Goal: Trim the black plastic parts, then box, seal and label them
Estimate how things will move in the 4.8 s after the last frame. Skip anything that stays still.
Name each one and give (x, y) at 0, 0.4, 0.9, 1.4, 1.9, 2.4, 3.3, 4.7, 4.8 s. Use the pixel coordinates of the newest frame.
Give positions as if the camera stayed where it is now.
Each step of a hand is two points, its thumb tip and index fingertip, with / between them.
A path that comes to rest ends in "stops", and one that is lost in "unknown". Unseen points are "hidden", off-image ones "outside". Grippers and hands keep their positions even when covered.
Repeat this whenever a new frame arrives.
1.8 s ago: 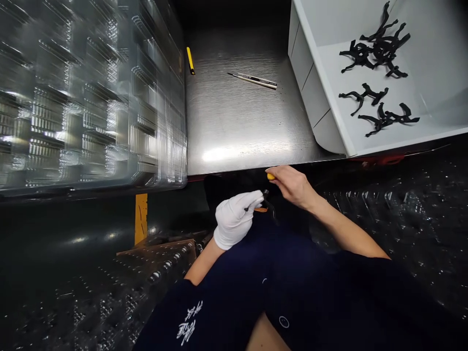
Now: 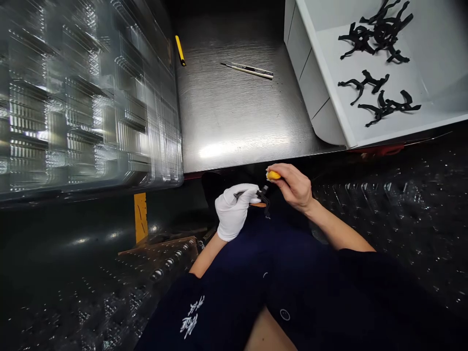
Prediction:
black curved plastic part: (263, 195) (265, 195) (268, 196) (264, 197) (256, 199) (248, 196) (255, 192) (254, 198) (253, 198)
yellow-handled trimming tool: (273, 175) (274, 177) (274, 177) (268, 180) (269, 180) (259, 188) (263, 182) hidden hidden
left hand: (255, 186)/(256, 187) (258, 198)/(264, 193) (258, 198)/(266, 193) (256, 191)/(257, 190) (248, 194)/(250, 194) (240, 186)/(242, 187) (247, 182)/(249, 184) (247, 200)/(252, 195) (247, 201)/(252, 196)
right hand: (274, 184)/(266, 173) (273, 182)/(263, 172) (272, 183)/(262, 176) (269, 185)/(260, 177) (268, 186)/(265, 174) (263, 190)/(256, 182) (267, 185)/(257, 176) (337, 125)/(343, 127) (333, 123)/(343, 129)

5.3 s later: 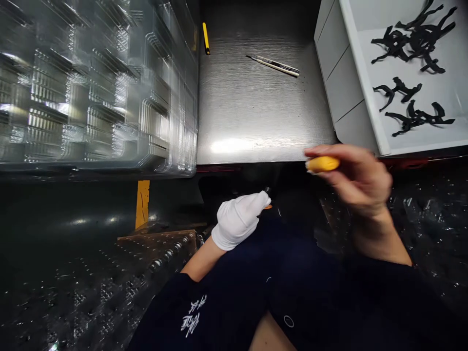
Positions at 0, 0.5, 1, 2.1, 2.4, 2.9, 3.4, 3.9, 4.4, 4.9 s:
black curved plastic part: (268, 195) (272, 197) (280, 198) (276, 196) (275, 200) (273, 202) (268, 199) (266, 196) (262, 192) (274, 194)
yellow-handled trimming tool: (322, 164) (280, 179) (285, 181) (288, 182) (303, 175) (388, 131) hidden hidden hidden hidden
left hand: (258, 200)/(267, 198) (266, 205)/(273, 201) (266, 201)/(276, 198) (267, 192)/(268, 190) (266, 193)/(267, 194) (267, 200)/(270, 200) (262, 191)/(261, 193) (260, 183)/(258, 185) (263, 187)/(264, 188) (268, 191)/(271, 177)
right hand: (321, 170)/(320, 149) (279, 187)/(270, 178) (284, 188)/(277, 179) (286, 188)/(283, 175) (299, 180)/(303, 165) (384, 132)/(375, 126) (373, 139)/(365, 135) (372, 137)/(364, 134) (389, 120)/(389, 127) (273, 209)/(275, 222)

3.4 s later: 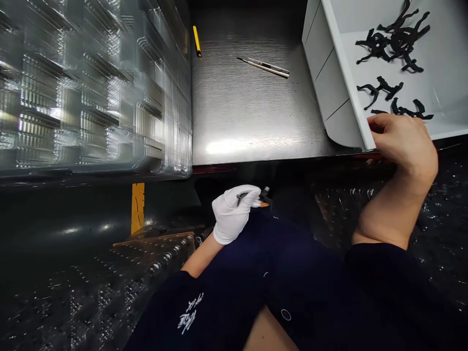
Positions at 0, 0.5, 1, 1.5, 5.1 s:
black curved plastic part: (265, 196) (262, 193) (258, 190) (270, 191) (232, 190)
orange air blow gun: (403, 155) (403, 155) (403, 155) (403, 155) (257, 176)
left hand: (258, 188)/(258, 191) (256, 180)/(254, 183) (259, 185)/(260, 186) (264, 189)/(267, 175) (231, 181)/(233, 184)
right hand: (362, 134)/(355, 131) (361, 133)/(354, 130) (374, 117)/(375, 123) (269, 206)/(272, 218) (256, 186)/(265, 186)

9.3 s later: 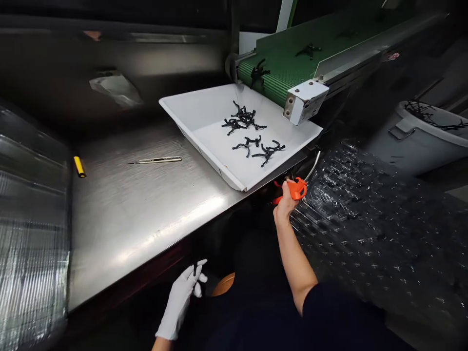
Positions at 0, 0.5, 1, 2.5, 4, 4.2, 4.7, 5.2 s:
black curved plastic part: (196, 274) (196, 279) (213, 268) (217, 289) (208, 310) (208, 310) (205, 310) (200, 307)
orange air blow gun: (295, 189) (287, 185) (281, 182) (281, 182) hidden hidden hidden hidden
left hand: (203, 264)/(207, 262) (200, 266)/(208, 263) (201, 278)/(204, 261) (198, 292)/(209, 283) (219, 305)/(230, 300) (218, 303)/(230, 294) (212, 307)/(227, 290) (200, 305)/(206, 305)

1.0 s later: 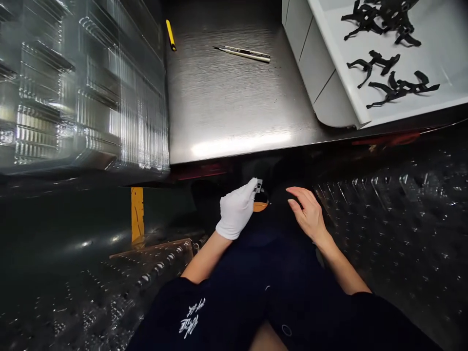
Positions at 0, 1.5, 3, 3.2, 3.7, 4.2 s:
black curved plastic part: (260, 190) (268, 206) (256, 215) (256, 215) (255, 213) (252, 209)
left hand: (249, 192)/(253, 181) (252, 200)/(258, 199) (261, 217)/(268, 219) (262, 215)/(271, 215) (259, 215)/(271, 211) (252, 208)/(252, 211)
right hand: (284, 203)/(283, 195) (258, 219)/(253, 225) (266, 230)/(257, 230) (265, 228)/(257, 228) (267, 226)/(260, 226) (261, 226)/(255, 227)

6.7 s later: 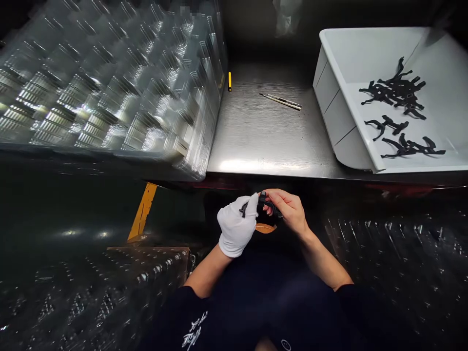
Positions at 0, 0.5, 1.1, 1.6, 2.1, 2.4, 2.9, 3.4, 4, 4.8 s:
black curved plastic part: (263, 202) (265, 202) (263, 206) (265, 209) (264, 211) (263, 211) (263, 212) (263, 211) (264, 212) (271, 213)
left hand: (254, 196)/(255, 202) (256, 198)/(258, 204) (255, 199)/(259, 208) (258, 204)/(258, 210) (256, 202)/(257, 209) (254, 197)/(256, 211) (255, 199)/(257, 214) (258, 204)/(256, 212) (257, 204)/(254, 210) (271, 218)/(266, 220)
right hand: (268, 193)/(258, 197) (269, 195)/(258, 197) (271, 200)/(260, 199) (270, 200)/(260, 200) (271, 200)/(261, 204) (272, 201)/(262, 206) (272, 202)/(263, 206) (269, 217)/(274, 236) (271, 209)/(275, 233) (268, 200)/(263, 204)

